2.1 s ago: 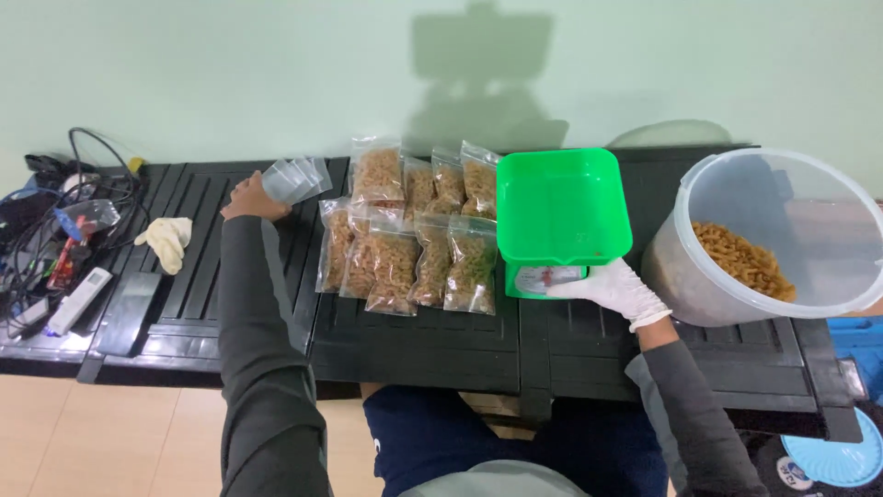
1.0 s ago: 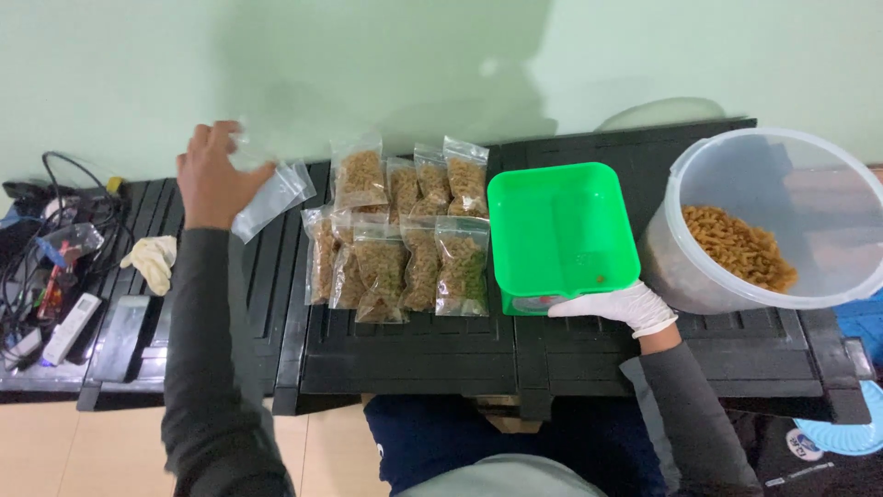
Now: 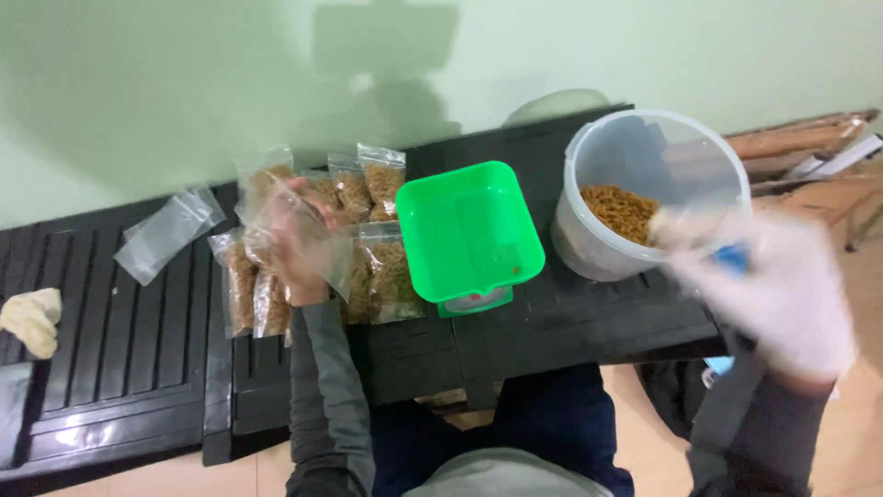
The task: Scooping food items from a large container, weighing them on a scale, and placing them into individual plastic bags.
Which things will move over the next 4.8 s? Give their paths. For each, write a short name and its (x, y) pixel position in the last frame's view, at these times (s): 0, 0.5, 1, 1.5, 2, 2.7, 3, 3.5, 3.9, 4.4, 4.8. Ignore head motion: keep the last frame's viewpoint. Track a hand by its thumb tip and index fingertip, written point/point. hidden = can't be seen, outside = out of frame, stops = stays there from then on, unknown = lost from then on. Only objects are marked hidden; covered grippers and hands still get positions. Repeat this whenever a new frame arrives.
empty clear zip bag: (294, 228) (353, 238) (365, 241) (359, 239) (360, 237) (357, 236) (358, 233) (359, 234) (358, 232) (365, 234) (365, 232)
handful of brown spiral snacks: hidden hidden hidden hidden (604, 201) (652, 171) (655, 175) (657, 158) (516, 160) (452, 236) (468, 248)
left hand: (276, 233)/(303, 183) (381, 267)/(353, 208) (388, 270)/(365, 207) (388, 264)/(358, 208) (391, 257)/(362, 204) (382, 255)/(360, 208) (384, 253)/(361, 209) (385, 254)/(362, 208) (384, 252)/(360, 204) (394, 257)/(363, 207) (393, 253)/(363, 204)
right hand: (665, 258)/(660, 231) (592, 233)/(592, 189) (579, 237)/(584, 199) (586, 229)/(595, 214) (605, 227)/(602, 220) (626, 193)/(617, 185) (625, 193)/(619, 184) (625, 176)/(620, 171) (493, 189)/(486, 182) (428, 232)/(440, 226) (423, 235)/(436, 210)

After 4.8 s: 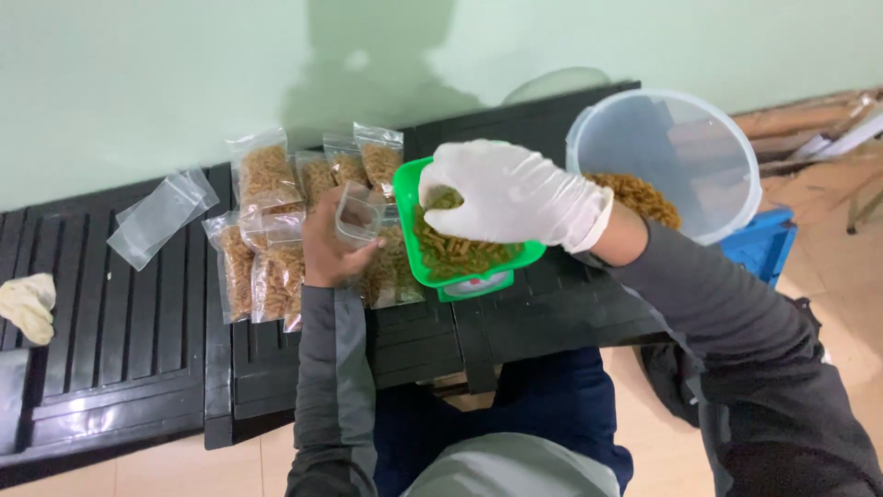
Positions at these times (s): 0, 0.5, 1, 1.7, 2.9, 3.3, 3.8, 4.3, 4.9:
empty clear zip bag: (360, 215) (356, 213) (348, 214) (350, 214) (349, 216) (350, 216) (352, 215) (351, 217) (349, 270)
handful of brown spiral snacks: hidden hidden hidden (616, 199) (659, 156) (540, 152) (442, 195) hidden hidden
left hand: (389, 237)/(357, 187) (389, 235)/(352, 187) (382, 235)/(344, 189) (379, 232)/(346, 190) (377, 237)/(349, 187) (378, 237)/(350, 189) (385, 237)/(349, 188) (385, 237)/(350, 188) (376, 267)/(360, 241)
right hand: (419, 219)/(432, 192) (596, 205)/(609, 150) (604, 222)/(605, 184) (611, 232)/(603, 209) (633, 179)/(625, 165) (527, 183)/(514, 186) (434, 218)/(434, 207) (411, 198)/(422, 192) (536, 194)/(551, 162)

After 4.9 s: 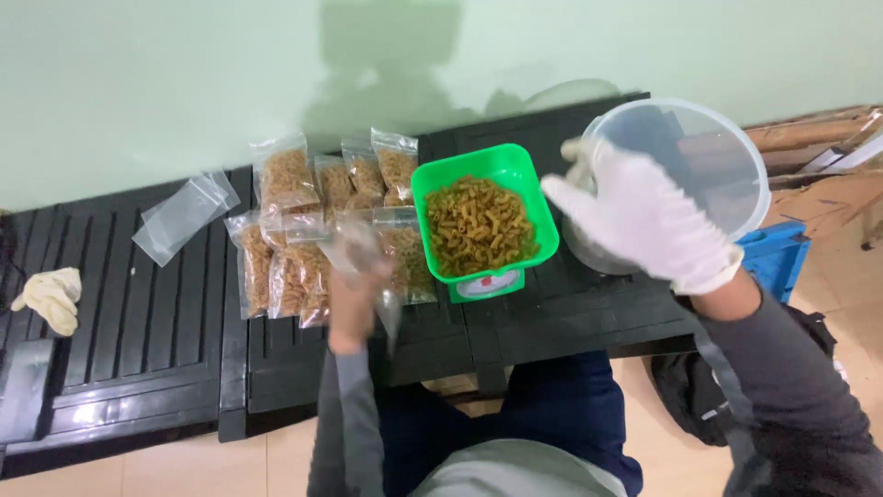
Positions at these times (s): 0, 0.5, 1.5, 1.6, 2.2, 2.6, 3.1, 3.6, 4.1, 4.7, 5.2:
green plastic weighing tray: (484, 213) (489, 208) (536, 289) (525, 286) (488, 265) (480, 261) stops
green kitchen scale with dial: (487, 284) (493, 280) (478, 187) (478, 186) (466, 162) stops
empty clear zip bag: (364, 262) (441, 286) (437, 168) (439, 165) (402, 155) (349, 173) (374, 197) (400, 221) (402, 221) (411, 222) (428, 227)
left hand: (390, 260)/(375, 235) (488, 284)/(446, 231) (467, 200)/(440, 157) (471, 202)/(443, 155) (448, 192)/(414, 137) (385, 215)/(352, 128) (391, 242)/(386, 157) (432, 250)/(405, 191) (428, 256)/(405, 187) (438, 254)/(413, 190) (449, 258)/(433, 197)
right hand: (551, 184)/(565, 155) (540, 206)/(530, 210) (587, 285)/(569, 272) (570, 284)/(557, 267) (526, 270)/(524, 251) (528, 258)/(543, 220) (467, 254)/(474, 241) (470, 232)/(471, 235) (466, 248)/(471, 242) (466, 247)/(464, 243) (463, 206)/(451, 214)

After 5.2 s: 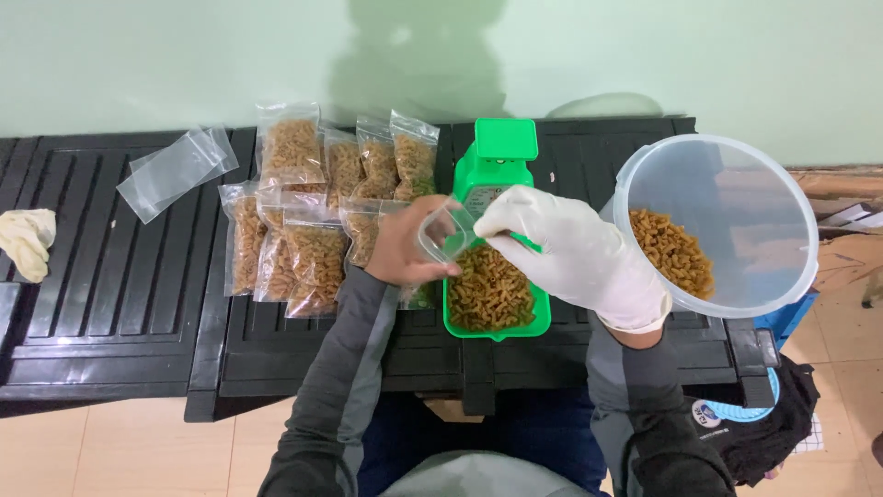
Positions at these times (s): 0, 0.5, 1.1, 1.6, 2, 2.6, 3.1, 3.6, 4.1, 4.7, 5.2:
empty clear zip bag: (444, 236) (472, 238) (473, 267) (478, 266) (472, 274) (480, 267) (402, 240) (403, 244) (427, 259) (437, 266) (410, 253)
left hand: (462, 274)/(455, 205) (485, 279)/(472, 199) outside outside outside (506, 328)/(500, 195) (415, 261)/(424, 215) (421, 282)/(433, 225) (455, 291)/(450, 231) (457, 302)/(452, 237) (439, 281)/(419, 215)
right hand: (494, 233)/(480, 240) (486, 232)/(483, 228) (517, 241)/(486, 228) (529, 242)/(497, 239) (510, 251)/(485, 236) (496, 257)/(479, 237) (505, 258)/(504, 264) (485, 268)/(484, 266) (500, 250)/(499, 259) (480, 248)/(467, 247) (465, 268)/(475, 262)

